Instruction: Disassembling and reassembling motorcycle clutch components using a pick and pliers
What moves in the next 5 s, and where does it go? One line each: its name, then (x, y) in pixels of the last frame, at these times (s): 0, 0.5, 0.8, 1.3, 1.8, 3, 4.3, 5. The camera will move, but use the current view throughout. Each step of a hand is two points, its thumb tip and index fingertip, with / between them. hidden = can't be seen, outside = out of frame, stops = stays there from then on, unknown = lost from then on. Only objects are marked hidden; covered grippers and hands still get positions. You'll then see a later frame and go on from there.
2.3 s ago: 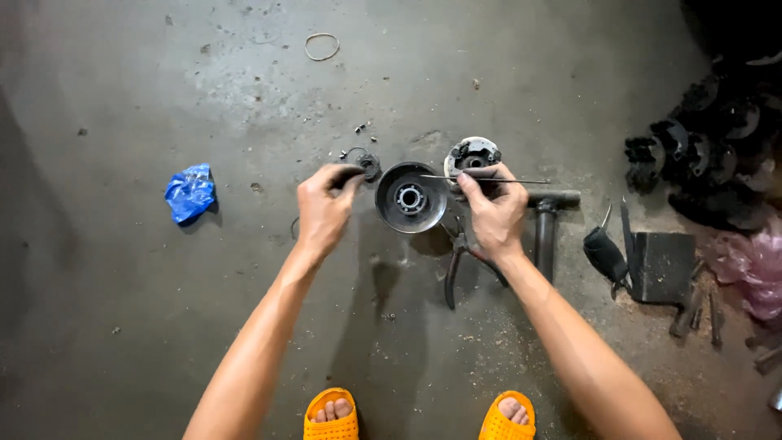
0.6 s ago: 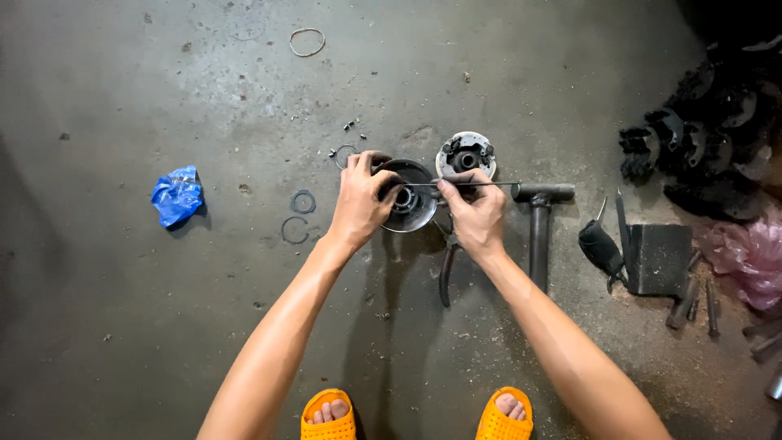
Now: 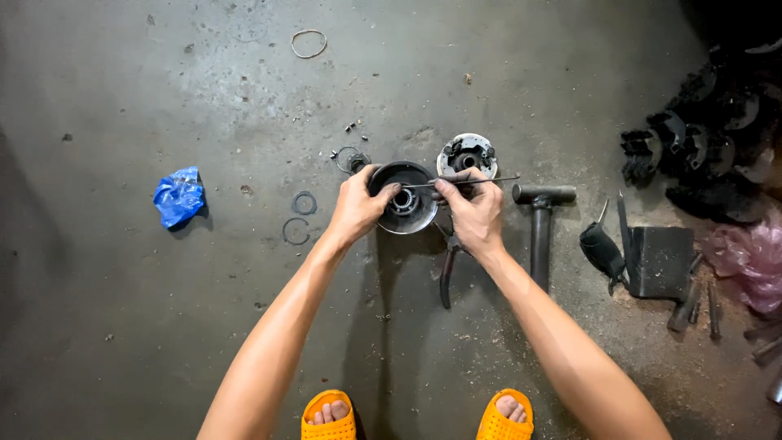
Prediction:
thin metal pick: (459, 182) (468, 179) (461, 180) (460, 175) (459, 173) (340, 259) (401, 287) (401, 287)
flat dark metal washer: (304, 204) (304, 204) (304, 204) (304, 204) (304, 204) (304, 204) (313, 208) (395, 207)
thin open snap ring: (296, 231) (296, 231) (296, 231) (296, 231) (296, 231) (301, 229) (312, 211) (429, 234)
left hand: (399, 190)/(392, 173) (402, 189)/(390, 183) (400, 187)/(394, 186) (401, 187)/(397, 186) (398, 181)/(396, 188) (299, 238)/(292, 215) (328, 199)/(326, 194) (382, 207)/(382, 202)
right hand: (437, 183)/(441, 183) (445, 178)/(449, 178) (433, 181)/(439, 179) (435, 179)/(442, 177) (433, 178)/(438, 176) (329, 263)/(336, 261) (422, 191)/(424, 200) (415, 210)/(412, 200)

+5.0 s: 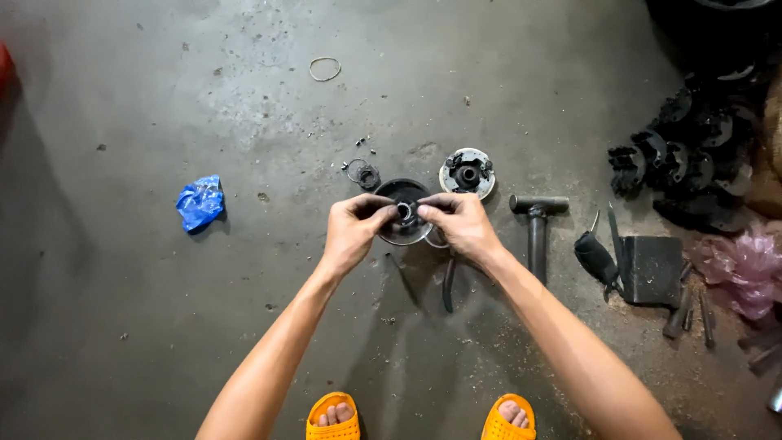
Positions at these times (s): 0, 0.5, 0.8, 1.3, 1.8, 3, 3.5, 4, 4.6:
red-handled snap ring pliers: (453, 259) (453, 259) (453, 259) (453, 259) (453, 259) (461, 262) (492, 199) (484, 205) (455, 216)
thin open snap ring: (436, 236) (430, 222) (426, 214) (419, 198) (410, 207) (403, 215) hidden hidden hidden
left hand: (394, 210)/(393, 205) (393, 216)/(370, 191) (394, 217)/(380, 198) (407, 202)/(407, 198) (395, 198)/(395, 198) (400, 235)/(391, 198) (409, 226)/(405, 190) (395, 233)/(399, 198) (399, 230)/(405, 197)
right hand: (423, 213)/(420, 205) (416, 209)/(422, 209) (415, 207)/(423, 207) (430, 186)/(419, 169) (431, 194)/(432, 188) (455, 257)/(470, 249) (490, 216)/(482, 196) (488, 244)/(494, 192) (474, 245)/(452, 200)

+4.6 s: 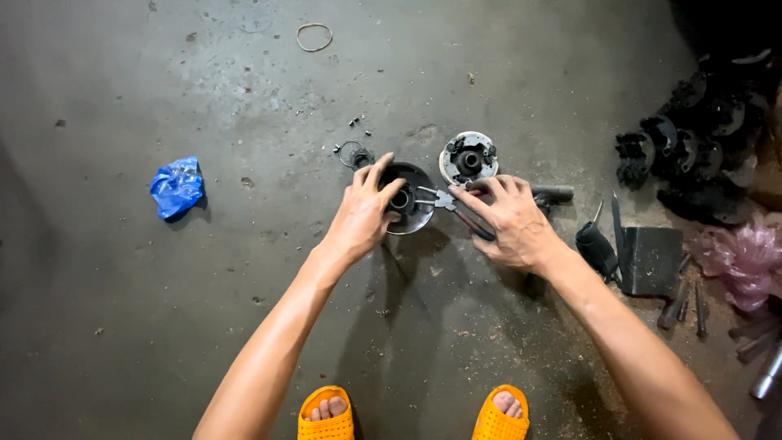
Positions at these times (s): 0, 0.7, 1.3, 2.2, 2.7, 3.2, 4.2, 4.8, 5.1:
red-handled snap ring pliers: (456, 205) (453, 205) (452, 207) (452, 206) (462, 198) (490, 168) (461, 173) (457, 206) (454, 207)
thin open snap ring: hidden hidden hidden (400, 200) (411, 190) (416, 170) (403, 196) hidden hidden
left hand: (395, 219)/(402, 184) (392, 219)/(406, 185) (392, 219)/(405, 185) (391, 197)/(386, 180) (410, 184)/(400, 177) (402, 187)/(394, 184) (396, 215)/(394, 177) (390, 218)/(394, 181) (388, 218)/(395, 182)
right hand: (474, 236)/(453, 188) (475, 232)/(446, 190) (474, 236)/(446, 195) (473, 225)/(451, 195) (480, 223)/(461, 185) (466, 202)/(473, 191) (438, 167)/(446, 164) (482, 244)/(455, 190) (477, 237)/(449, 192)

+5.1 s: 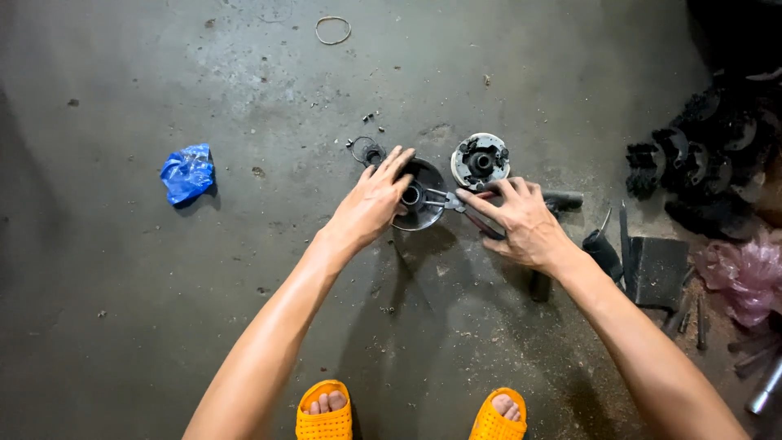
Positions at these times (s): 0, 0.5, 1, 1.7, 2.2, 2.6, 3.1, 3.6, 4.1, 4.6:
left hand: (399, 214)/(407, 178) (397, 214)/(409, 181) (398, 212)/(409, 180) (399, 215)/(411, 178) (397, 191)/(392, 183) (402, 191)/(394, 181) (405, 193)/(401, 182) (417, 202)/(412, 163) (416, 184)/(411, 159) (417, 184)/(407, 169)
right hand: (486, 237)/(461, 191) (483, 237)/(459, 191) (482, 240)/(456, 191) (488, 223)/(460, 191) (488, 221)/(461, 192) (489, 221)/(460, 191) (484, 221)/(458, 193) (481, 228)/(457, 196) (485, 226)/(457, 193) (482, 222)/(464, 193)

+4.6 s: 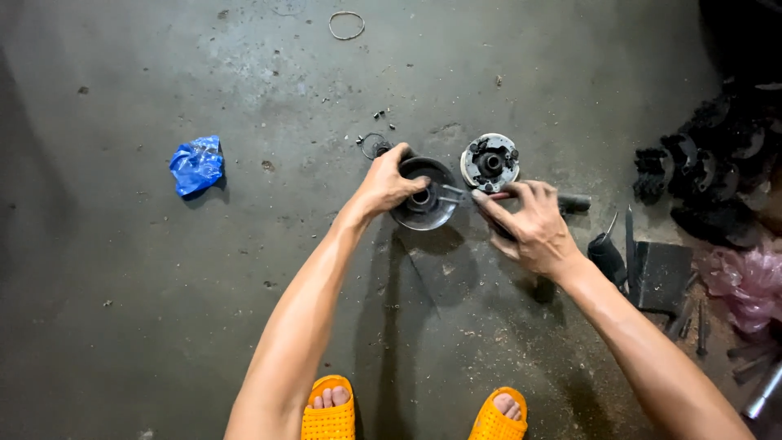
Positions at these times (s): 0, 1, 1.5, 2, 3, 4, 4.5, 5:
round metal clutch drum: (423, 194) (421, 195) (420, 193) (417, 193) (418, 193) (405, 209) (394, 207) (376, 209)
silver clutch shoe assembly: (490, 163) (490, 163) (490, 163) (490, 163) (490, 163) (490, 163) (488, 160) (468, 149)
red-handled snap ring pliers: (478, 202) (474, 207) (471, 217) (469, 210) (487, 267) stops
left hand: (426, 183)/(416, 168) (426, 182)/(413, 154) (423, 209)/(404, 195) (430, 206)/(410, 190) (428, 206)/(407, 189) (399, 203)/(398, 177) (360, 198)/(376, 179) (330, 197)/(357, 189)
right hand: (489, 223)/(474, 193) (486, 231)/(472, 201) (482, 241)/(467, 210) (482, 241)/(471, 205) (443, 192)/(439, 193) (408, 215)/(408, 217) (463, 167)/(480, 150) (451, 148)/(476, 122)

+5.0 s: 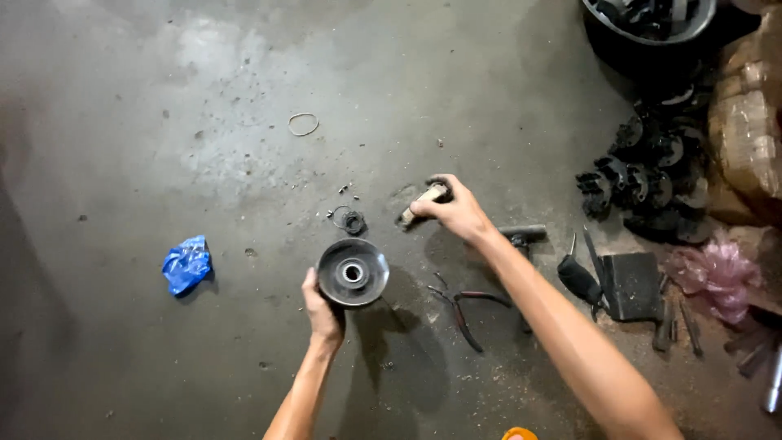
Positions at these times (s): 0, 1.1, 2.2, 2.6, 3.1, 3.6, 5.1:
round metal clutch drum: (353, 273) (346, 286) (368, 253) (420, 195) (417, 204) stops
silver clutch shoe assembly: (424, 204) (359, 268) (375, 268) hidden hidden hidden hidden
thin metal pick: (411, 332) (411, 332) (411, 332) (411, 332) (407, 321) (417, 310) (437, 322)
red-handled snap ring pliers: (457, 299) (457, 299) (457, 299) (457, 299) (456, 298) (473, 305) (460, 323)
left hand: (310, 269)/(335, 257) (324, 270)/(349, 241) (324, 223)/(367, 226) (376, 263)/(372, 250) (396, 319)/(397, 315) (379, 312)/(387, 299) (423, 322)/(428, 327)
right hand: (404, 208)/(425, 181) (342, 328)/(325, 263) (410, 268)/(401, 249) (439, 197)/(438, 203) (445, 299)/(462, 279) (447, 301)/(452, 280) (548, 273)/(546, 263)

